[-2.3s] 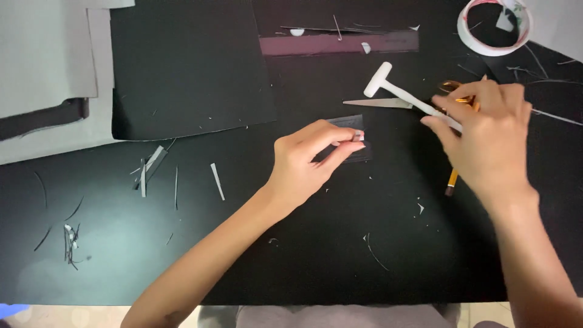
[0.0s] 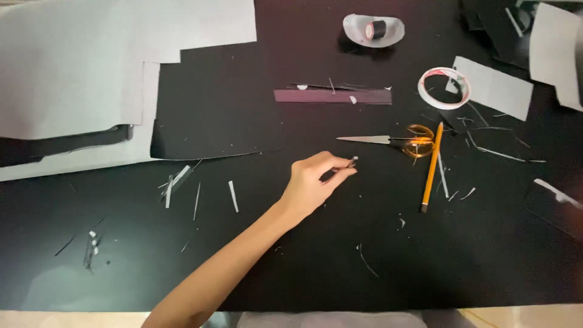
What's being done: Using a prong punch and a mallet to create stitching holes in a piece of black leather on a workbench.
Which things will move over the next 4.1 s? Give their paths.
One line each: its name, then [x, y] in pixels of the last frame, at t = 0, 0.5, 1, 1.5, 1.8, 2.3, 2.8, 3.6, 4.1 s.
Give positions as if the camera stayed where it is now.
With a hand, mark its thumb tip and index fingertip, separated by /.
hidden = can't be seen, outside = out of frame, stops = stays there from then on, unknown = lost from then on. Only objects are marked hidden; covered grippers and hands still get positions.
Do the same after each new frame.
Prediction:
white mallet: hidden hidden [409, 179] [465, 122] [404, 138] [409, 142] stops
metal prong punch: [353, 163] [351, 164] [350, 169] [349, 168] [352, 166] [358, 165] [367, 162] [358, 165] [358, 165]
left hand: [354, 175]/[351, 169] [351, 172]/[350, 169] [352, 177]/[349, 171] [350, 177]/[347, 173] [351, 177]/[346, 174] [342, 187]/[341, 177] [327, 199]/[334, 187] [326, 200]/[330, 189] [326, 199]/[329, 190]
right hand: [440, 224]/[441, 217] [416, 227]/[420, 223] [421, 226]/[419, 218] [469, 171]/[467, 172] [418, 156]/[432, 159] [347, 172]/[347, 168] [347, 173]/[348, 166] [341, 176]/[341, 169] [341, 176]/[342, 172]

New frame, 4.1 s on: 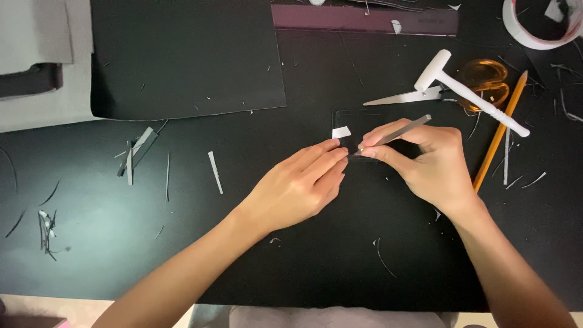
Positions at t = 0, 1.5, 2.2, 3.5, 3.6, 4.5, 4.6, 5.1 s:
metal prong punch: [392, 136] [375, 139] [368, 138] [377, 143] [373, 144] [368, 140] [370, 144] [373, 138]
left hand: [338, 177]/[344, 164] [337, 177]/[344, 162] [371, 152]/[378, 128] [340, 170]/[341, 162] [340, 170]/[340, 163] [364, 150]/[369, 147] [364, 151]/[368, 149] [334, 164]/[340, 162]

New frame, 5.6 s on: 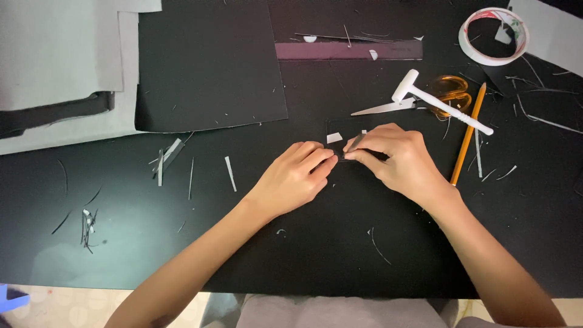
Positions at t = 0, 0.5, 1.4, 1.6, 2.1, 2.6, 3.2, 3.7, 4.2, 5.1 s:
white mallet: [440, 105] [440, 105] [444, 100] [452, 97] [415, 146] [426, 140] [406, 151] [490, 131] [403, 154] [363, 117]
left hand: [323, 170]/[332, 163] [340, 159]/[345, 143] [353, 151]/[352, 147] [352, 151]/[352, 147] [353, 151]/[352, 145] [352, 151]/[351, 146] [351, 151]/[352, 145] [352, 150]/[351, 145] stops
right hand: [348, 155]/[348, 154] [350, 155]/[350, 154] [460, 122]/[474, 120] [473, 132]/[480, 116] [446, 186]/[445, 166] [454, 198]/[449, 186] [437, 193]/[445, 195] [476, 197]/[472, 194] [446, 195]/[449, 189] [359, 134]/[360, 123]

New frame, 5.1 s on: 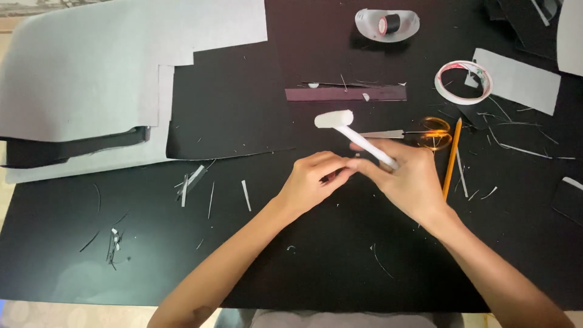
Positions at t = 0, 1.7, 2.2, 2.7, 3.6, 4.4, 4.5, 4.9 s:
white mallet: [361, 141] hidden [424, 158] [397, 172] [288, 281] [391, 197] [402, 182] [415, 165]
left hand: [351, 169]/[354, 165] [361, 169]/[360, 162] [360, 172]/[360, 165] [359, 175]/[358, 168] [360, 170]/[357, 166] [358, 170]/[356, 166] [361, 173]/[359, 170] [337, 191]/[335, 187]
right hand: [358, 157]/[358, 148] [520, 210]/[506, 205] [459, 221]/[461, 223] [465, 222]/[465, 213] [435, 173]/[428, 178] [399, 195]/[390, 186] [383, 187]/[382, 163] [347, 177]/[351, 130]

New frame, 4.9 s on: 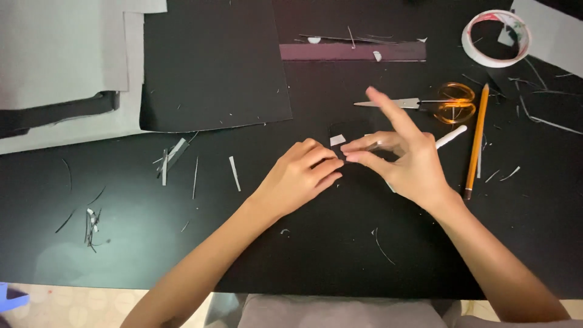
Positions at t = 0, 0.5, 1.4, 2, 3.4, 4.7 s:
white mallet: [440, 142] [440, 142] [440, 142] [440, 142] [440, 142] [411, 145]
metal prong punch: [368, 148] [373, 137] [374, 137] [369, 141] [361, 142] [356, 144]
left hand: [340, 170]/[338, 165] [336, 173]/[340, 164] [332, 174]/[334, 165] [333, 175]/[336, 165] [364, 143]/[364, 132] [356, 152]/[357, 142]
right hand: [352, 156]/[362, 99] [357, 149]/[355, 145] [355, 151]/[354, 146] [353, 153]/[351, 148] [352, 157]/[351, 154] [464, 181]/[459, 168]

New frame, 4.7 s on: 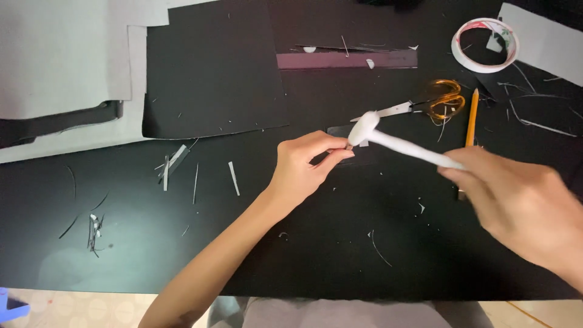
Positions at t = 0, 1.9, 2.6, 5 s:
white mallet: [403, 147] outside [386, 156] [395, 152]
right hand: [454, 180]/[449, 168] [547, 178]/[533, 167] [415, 190]/[416, 200] [441, 188]/[453, 200]

